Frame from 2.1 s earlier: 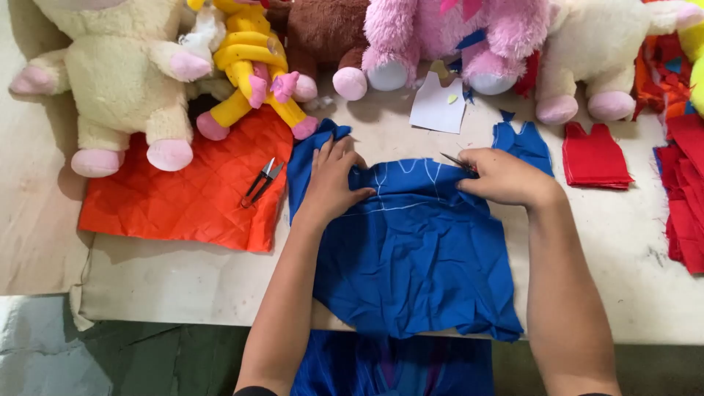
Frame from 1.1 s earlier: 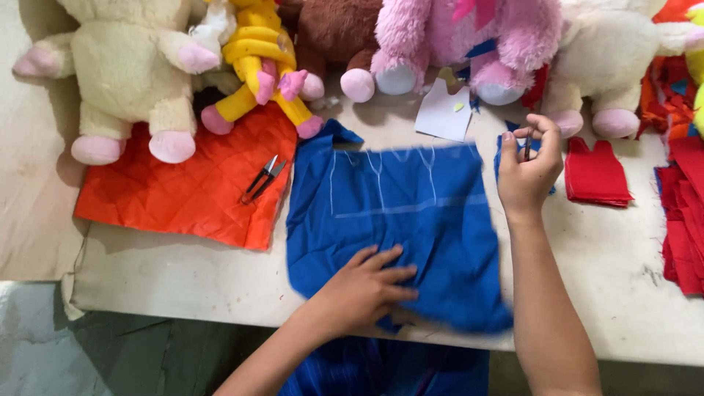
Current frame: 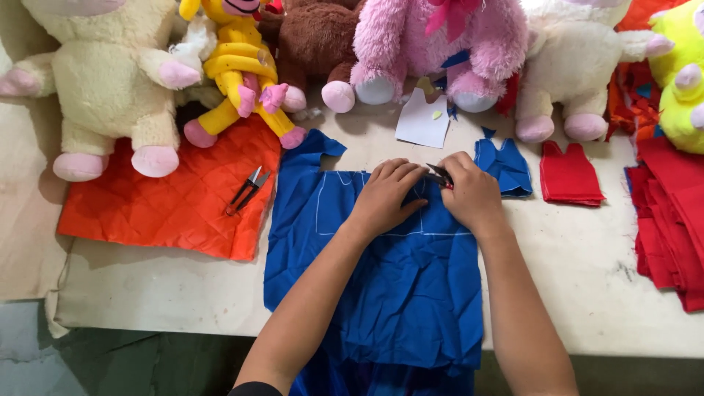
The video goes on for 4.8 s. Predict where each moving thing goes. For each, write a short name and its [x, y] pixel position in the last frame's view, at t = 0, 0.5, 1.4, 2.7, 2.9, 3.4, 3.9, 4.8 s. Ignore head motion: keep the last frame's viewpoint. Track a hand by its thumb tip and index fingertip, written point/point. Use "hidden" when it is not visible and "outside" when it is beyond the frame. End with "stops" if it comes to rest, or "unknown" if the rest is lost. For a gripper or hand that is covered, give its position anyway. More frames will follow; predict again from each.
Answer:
thread snips with red handle: [441, 176] [457, 172] [457, 169] [445, 172] [449, 166] [450, 162] [445, 167] [443, 175]
left hand: [422, 204]/[425, 172] [401, 166]/[407, 159] [399, 163]/[401, 171] [409, 184]/[418, 156] [397, 172]/[403, 171] [409, 184]/[415, 169] [412, 182]/[417, 168] [413, 179]/[422, 156]
right hand: [447, 183]/[438, 172] [433, 171]/[432, 169] [422, 174]/[429, 173] [415, 174]/[420, 171] [421, 173]/[421, 169] [436, 175]/[425, 160] [432, 173]/[427, 167] [448, 164]/[441, 192]

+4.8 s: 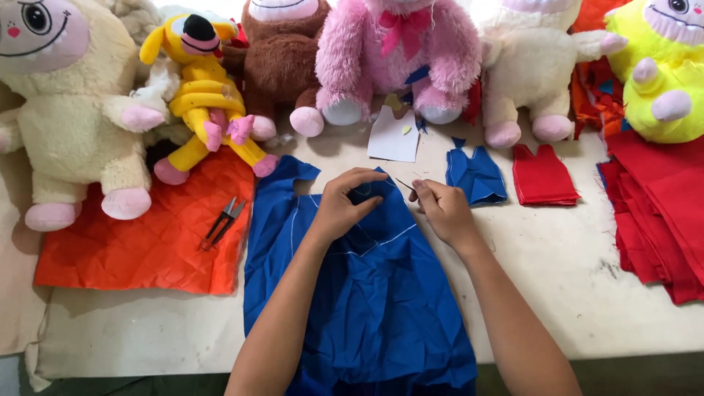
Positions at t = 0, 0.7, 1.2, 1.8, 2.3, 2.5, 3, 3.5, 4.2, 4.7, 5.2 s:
thread snips with red handle: [412, 190] [406, 198] [404, 195] [403, 195] [403, 194] [403, 193] [402, 191] stops
right hand: [415, 180]/[413, 207] [405, 187]/[414, 220] [404, 186]/[415, 222] [405, 187]/[416, 221] [404, 186]/[414, 220] [405, 185]/[413, 220] [404, 184]/[413, 220] [400, 184]/[411, 220] [399, 182]/[403, 220] stops

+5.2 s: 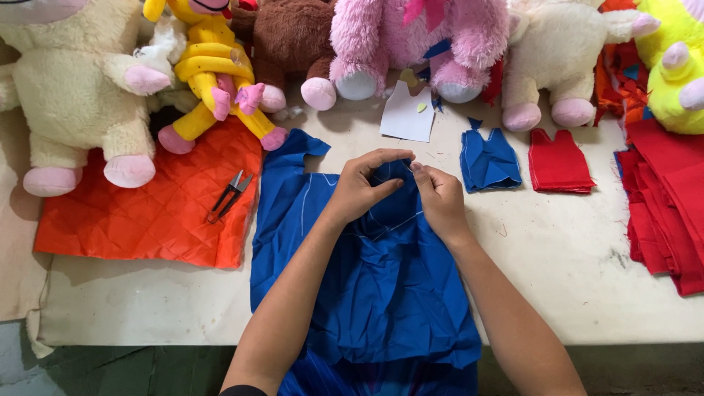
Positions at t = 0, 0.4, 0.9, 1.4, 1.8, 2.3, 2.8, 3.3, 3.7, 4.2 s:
thread snips with red handle: [414, 168] [413, 169] [411, 169] [411, 170] [411, 171] [410, 172] [408, 173] [408, 175] [406, 176] [430, 175]
left hand: [404, 183]/[410, 151] [405, 184]/[411, 150] [405, 186]/[411, 149] [405, 188]/[411, 145] [398, 172]/[403, 140] [399, 178]/[399, 142] [398, 177]/[397, 140] [397, 177]/[397, 139] [397, 177]/[398, 138] [383, 182]/[391, 148]
right hand: [415, 161]/[412, 198] [414, 161]/[411, 197] [414, 162]/[410, 196] [414, 164]/[414, 199] [413, 161]/[413, 199] [412, 162]/[414, 200] [411, 164]/[412, 201] [411, 164]/[410, 200] [408, 166]/[408, 199] [409, 168]/[415, 167]

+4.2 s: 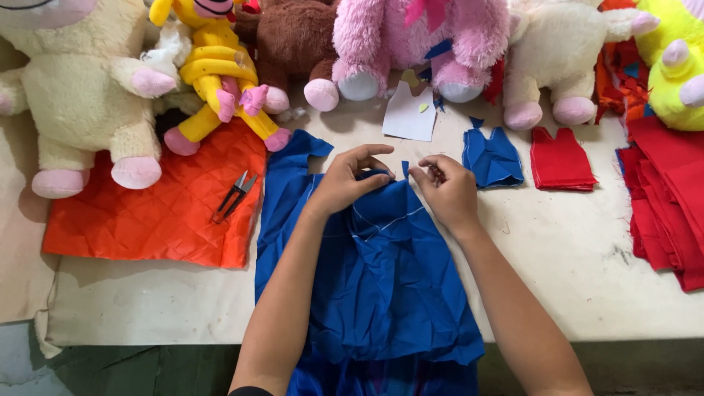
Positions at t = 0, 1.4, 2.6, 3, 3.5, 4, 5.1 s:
large blue fabric with chalk outlines: [368, 259] [367, 239] [367, 240] [366, 234] stops
thread snips with red handle: [433, 174] [432, 130] [435, 126] [452, 124] [447, 126] [443, 125] [411, 142]
left hand: [386, 181]/[394, 147] [350, 139]/[352, 127] [351, 139]/[351, 154] [348, 148]/[347, 150] [338, 137]/[341, 138] [345, 143]/[348, 137] [328, 140]/[322, 140]
right hand: [412, 167]/[418, 166] [410, 145]/[422, 149] [413, 143]/[421, 142] [430, 138]/[441, 135] [426, 141]/[428, 132] [422, 137]/[425, 133] [393, 158]/[398, 153]

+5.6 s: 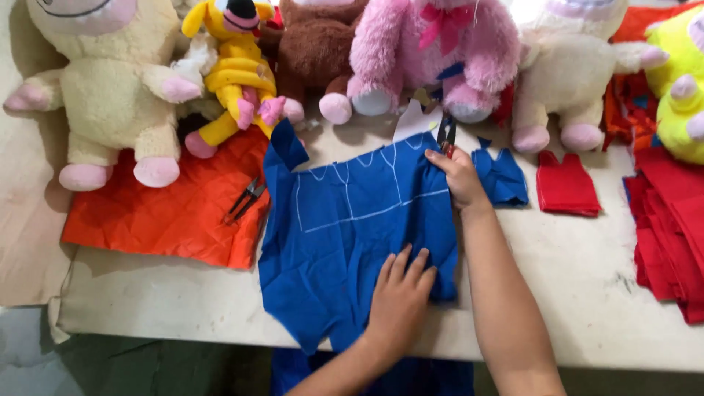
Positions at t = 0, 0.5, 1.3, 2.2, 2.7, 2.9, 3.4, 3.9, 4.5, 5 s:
large blue fabric with chalk outlines: [359, 231] [332, 160] [348, 192] [351, 148] [353, 159] stops
thread snips with red handle: [445, 136] [507, 79] [469, 158] [413, 201] [407, 196] stops
left hand: [426, 287]/[433, 271] [269, 131]/[279, 115] [415, 254]/[430, 248] [388, 144]/[373, 129] [402, 174]/[381, 162] [401, 171]/[379, 163] [407, 169]/[375, 173] [400, 172]/[376, 165] [402, 172]/[380, 171] [403, 174]/[385, 174]
right hand: [427, 151]/[427, 148] [466, 94]/[485, 97] [431, 157]/[436, 144] [426, 207]/[397, 194] [420, 186]/[395, 199] [419, 185]/[398, 200] stops

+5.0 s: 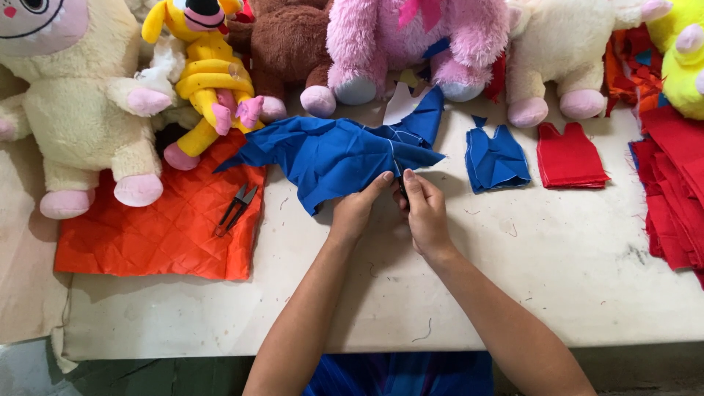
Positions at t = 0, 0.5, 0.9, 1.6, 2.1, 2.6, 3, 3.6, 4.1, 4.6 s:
large blue fabric with chalk outlines: [341, 155] [341, 156] [342, 158] [343, 160] [346, 163] [352, 167] [358, 168] stops
thread snips with red handle: [400, 184] [404, 187] [409, 187] [411, 187] [410, 185] [414, 186] [417, 190] [419, 186] stops
left hand: [390, 166]/[373, 166] [402, 162]/[376, 176] [398, 183]/[374, 166] [390, 186]/[372, 166] [398, 189]/[380, 173] [407, 191]/[396, 192] [417, 195]/[403, 200] [426, 207]/[411, 211] stops
right hand: [409, 169]/[391, 191] [413, 170]/[393, 191] [416, 168]/[398, 192] [417, 166]/[405, 196] [417, 163]/[407, 197] [419, 160]/[411, 193] [421, 164]/[416, 191] [423, 162]/[414, 191] [424, 161]/[413, 189] [428, 157]/[414, 184]

